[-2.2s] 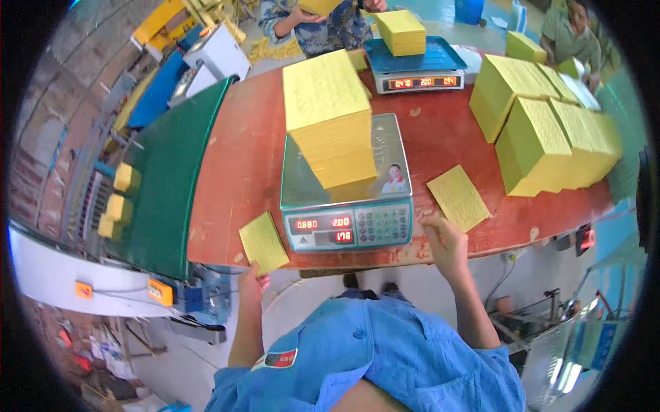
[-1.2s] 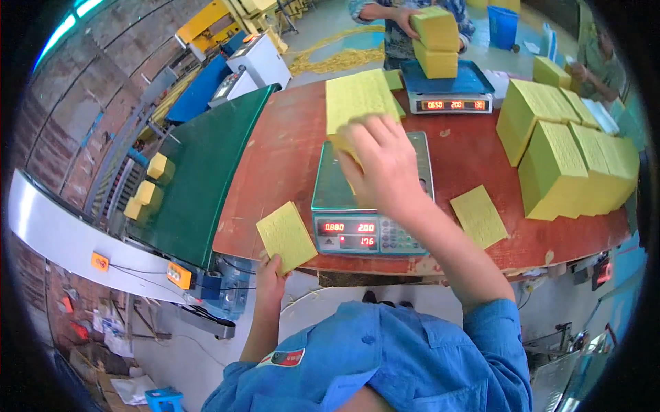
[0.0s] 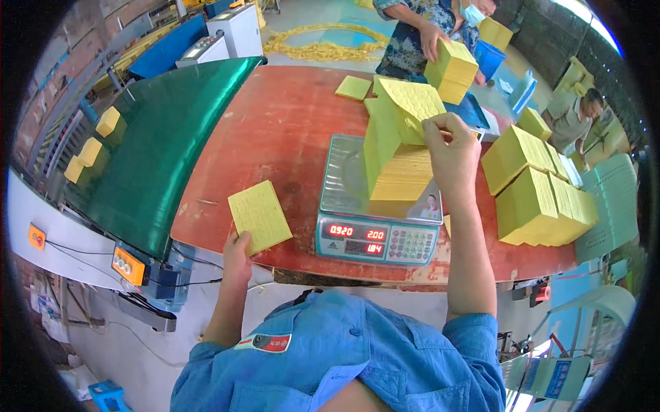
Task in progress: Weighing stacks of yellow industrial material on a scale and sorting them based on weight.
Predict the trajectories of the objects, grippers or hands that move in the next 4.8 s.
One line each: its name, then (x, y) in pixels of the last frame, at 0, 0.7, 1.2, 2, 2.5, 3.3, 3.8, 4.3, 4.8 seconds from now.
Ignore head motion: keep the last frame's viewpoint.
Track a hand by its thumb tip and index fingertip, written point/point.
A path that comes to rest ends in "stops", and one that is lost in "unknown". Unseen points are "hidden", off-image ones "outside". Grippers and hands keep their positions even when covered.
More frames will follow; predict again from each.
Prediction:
thin bundle of yellow paper: (260, 217) (266, 213) (387, 133) (411, 101) (412, 109) (413, 111) hidden hidden hidden
yellow paper sheets: (415, 105) (442, 130) (459, 234) stops
left hand: (247, 234)/(247, 224) (248, 228)/(253, 224) (356, 151)/(361, 144) (394, 97)/(386, 111) (386, 108)/(376, 122) (367, 113)/(355, 128) (313, 182)/(319, 192) (338, 201)/(343, 212) (348, 180)/(353, 191)
right hand: (429, 125)/(433, 128) (465, 164)/(466, 140) (472, 229)/(476, 205) (436, 109)/(434, 97) (436, 121)/(437, 108) (450, 126)/(447, 116) (456, 203)/(449, 192) (445, 219)/(439, 209) (452, 220)/(445, 212)

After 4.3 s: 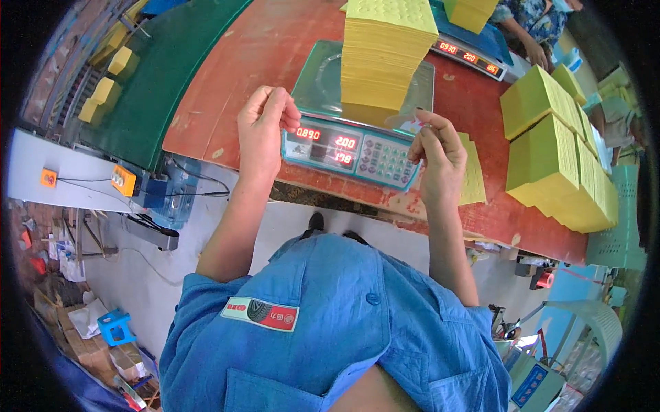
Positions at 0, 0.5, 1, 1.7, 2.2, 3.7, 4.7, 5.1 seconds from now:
embossed yellow paper sheet: hidden hidden (386, 22) (386, 22) (385, 28) (250, 99) outside outside
left hand: (283, 90)/(291, 103) (298, 69)/(305, 81) (318, 17)/(321, 22) (398, 52)/(396, 47) (376, 27)/(375, 27) (237, 133)/(236, 124) outside/(326, 5) (357, 2)/(349, 18)
right hand: (425, 130)/(418, 117) (437, 136)/(429, 124) (451, 105)/(441, 104) (410, 57)/(411, 53) (423, 84)/(425, 99) (275, 168)/(267, 169) outside (423, 7)/outside

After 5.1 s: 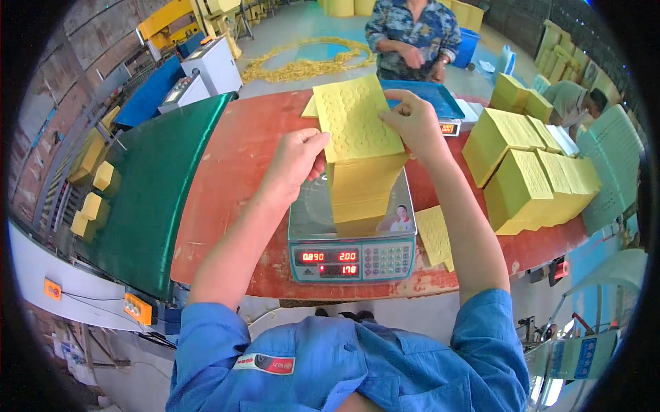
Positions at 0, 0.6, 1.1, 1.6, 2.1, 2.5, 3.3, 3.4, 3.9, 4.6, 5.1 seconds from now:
tall stack of yellow paper: (363, 175) (363, 175) (363, 175) (363, 175) (363, 175) (363, 175) (377, 185) (384, 184) (380, 187) (527, 254) (567, 243)
left hand: (329, 135)/(326, 153) (328, 141)/(322, 159) (322, 143)/(315, 163) (291, 201)/(293, 231) (287, 220)/(296, 247) (267, 168)/(282, 167) (322, 192)/(335, 186) (319, 175)/(339, 171) (349, 154)/(357, 162) (533, 240)/(531, 230) (569, 235)/(572, 216)
right hand: (382, 116)/(384, 97) (379, 121)/(384, 106) (380, 122)/(383, 120) (418, 156)/(414, 154) (426, 197)/(421, 191) (415, 180)/(411, 174) (409, 220)/(404, 204) (413, 221)/(408, 206) (401, 238)/(387, 239) (509, 286)/(501, 275) (537, 279)/(533, 274)

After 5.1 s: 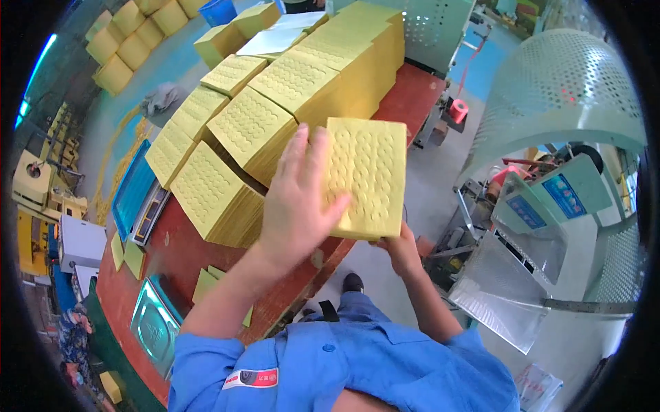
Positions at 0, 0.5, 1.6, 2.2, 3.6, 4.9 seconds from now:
tall stack of yellow paper: (363, 180) (357, 145) (355, 156) stops
yellow paper sheets: (226, 311) (226, 311) (226, 311) (246, 336) (212, 305) (215, 320)
yellow paper sheets: (209, 288) (209, 288) (248, 303) (273, 317) (227, 291) (232, 300)
left hand: (338, 187)/(323, 149) (355, 218)/(369, 178) (239, 298)/(218, 288) (262, 328)/(250, 314) (229, 313)/(232, 302) (226, 313)/(222, 308)
right hand: (382, 226)/(378, 216) (360, 222)/(373, 216) (309, 316)/(307, 311) (302, 316)/(299, 307) (241, 274)/(233, 270) (262, 303)/(243, 296)

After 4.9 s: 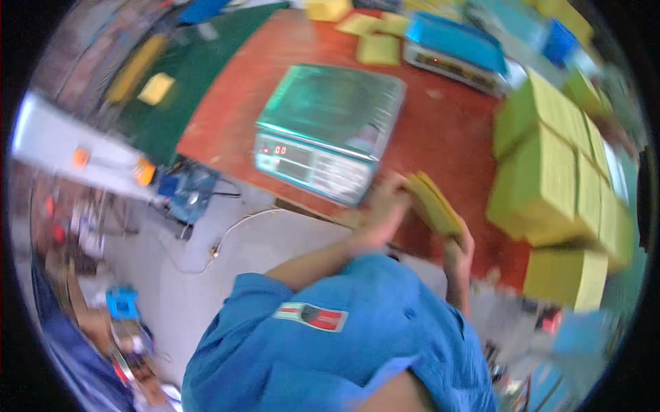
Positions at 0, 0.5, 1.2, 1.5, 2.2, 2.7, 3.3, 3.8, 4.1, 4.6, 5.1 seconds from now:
yellow paper sheets: (435, 204) (443, 210) (352, 61) (375, 25) hidden hidden hidden hidden hidden hidden hidden
yellow paper sheets: (435, 204) (442, 210) (350, 58) (374, 23) hidden hidden hidden hidden hidden hidden hidden
left hand: (409, 195)/(411, 189) (421, 209)/(424, 186) (328, 63)/(342, 58) (363, 21)/(369, 22) (369, 5)/(379, 5) (430, 336)/(424, 341) outside outside stops
right hand: (442, 236)/(440, 213) (440, 224)/(440, 214) (434, 187)/(426, 178) (401, 219)/(401, 211) (380, 222)/(392, 216) (404, 352)/(409, 345) (389, 400)/(393, 397) outside outside (389, 407)/(393, 408) (384, 411)/(388, 411)

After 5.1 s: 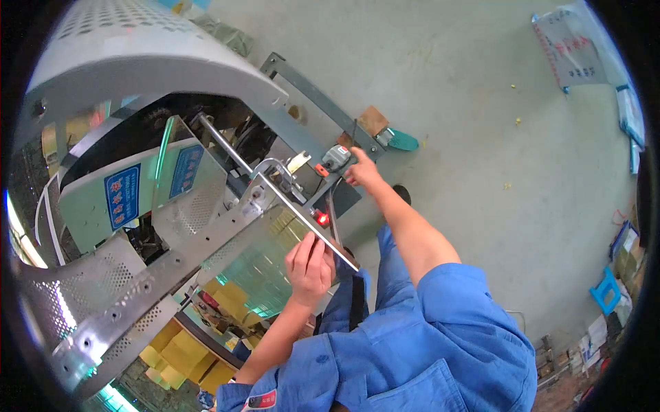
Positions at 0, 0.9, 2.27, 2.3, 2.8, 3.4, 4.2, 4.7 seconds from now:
white paper pad: (217, 295) (217, 295) hidden hidden hidden (227, 306) (248, 395) (260, 401)
left hand: (321, 256)/(320, 240) (264, 333)/(256, 328) (262, 351)/(262, 349) (262, 351)/(262, 349) (268, 355)/(267, 353) (251, 347)/(250, 343) (255, 392)/(254, 385) (266, 402)/(263, 396)
right hand: (349, 172)/(349, 152) (280, 323)/(277, 319) (224, 286)/(218, 284) (225, 288)/(220, 286) (222, 284)/(219, 278) (228, 299)/(225, 294) (237, 384)/(233, 385) (251, 393)/(247, 393)

